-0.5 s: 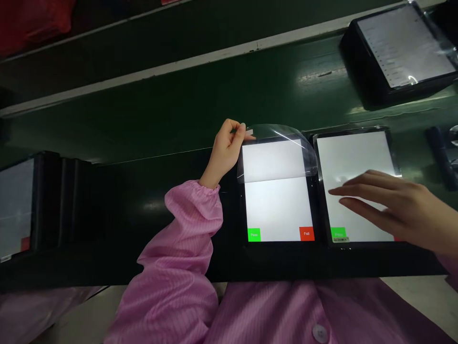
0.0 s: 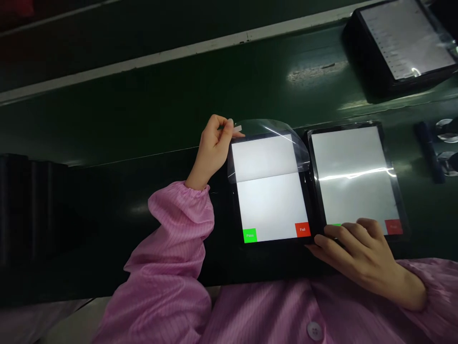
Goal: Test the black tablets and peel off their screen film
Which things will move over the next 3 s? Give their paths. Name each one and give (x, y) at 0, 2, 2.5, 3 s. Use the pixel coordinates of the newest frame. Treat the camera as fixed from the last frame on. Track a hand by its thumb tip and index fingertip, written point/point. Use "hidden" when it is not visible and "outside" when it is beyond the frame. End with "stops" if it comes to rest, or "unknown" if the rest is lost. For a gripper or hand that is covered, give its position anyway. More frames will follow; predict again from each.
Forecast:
clear screen film: (268, 150) hidden hidden (260, 199)

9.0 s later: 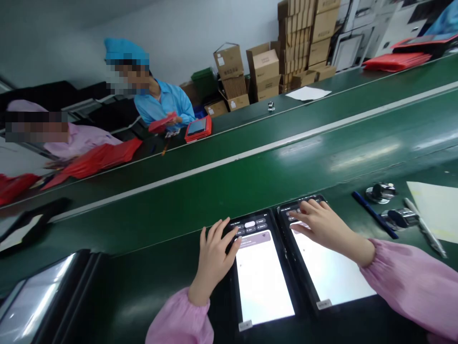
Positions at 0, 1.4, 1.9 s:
black tablet: (262, 272) (264, 266) (258, 264)
left hand: (237, 236)/(239, 228) (235, 224)/(224, 214) (241, 229)/(229, 212)
right hand: (289, 221)/(289, 216) (323, 203)/(317, 188) (321, 208)/(317, 188)

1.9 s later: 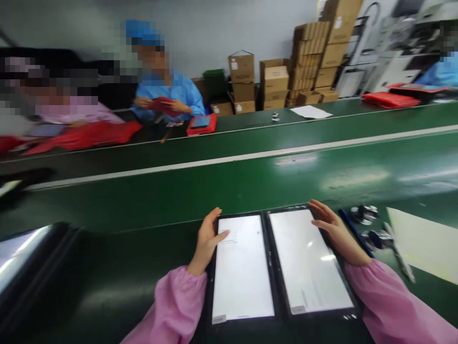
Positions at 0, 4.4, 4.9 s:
black tablet: (241, 267) (291, 169) (291, 169)
black tablet: hidden outside (108, 295)
black tablet: hidden (51, 282) (209, 265)
left hand: (229, 230)/(220, 212) outside (109, 276)/(104, 270)
right hand: (309, 221)/(307, 202) (77, 263)/(90, 264) (197, 260)/(206, 258)

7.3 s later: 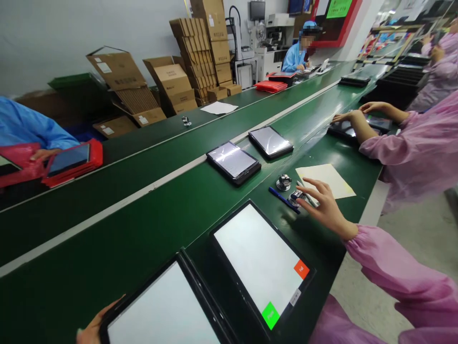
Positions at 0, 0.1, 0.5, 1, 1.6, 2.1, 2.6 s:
black tablet: (175, 317) (168, 321) (185, 335) (188, 337) outside stops
black tablet: (260, 263) (260, 263) (262, 262) (257, 256) stops
clear screen film: (260, 263) (260, 263) (260, 263) (260, 263) (260, 263) (225, 214) (234, 217)
right hand: (296, 200)/(291, 189) (284, 209)/(277, 195) (268, 215)/(257, 211) (278, 341)/outside (282, 338)/(275, 343) (307, 260)/(298, 237) (305, 285)/(298, 249)

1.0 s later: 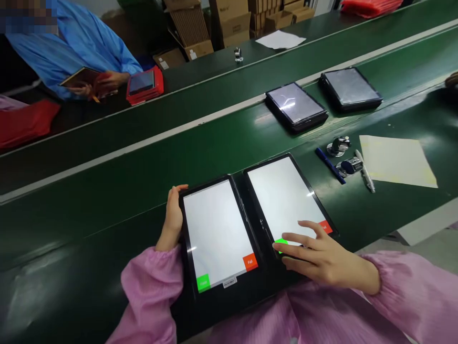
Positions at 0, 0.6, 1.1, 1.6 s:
clear screen film: (288, 203) (288, 203) (268, 157) (274, 163)
left hand: (174, 183)/(184, 190) (279, 261)/(261, 256) (246, 157)/(240, 160) (252, 164)/(247, 169)
right hand: (291, 262)/(285, 264) (293, 263)/(283, 264) (341, 222)/(341, 199) (324, 242)/(332, 211)

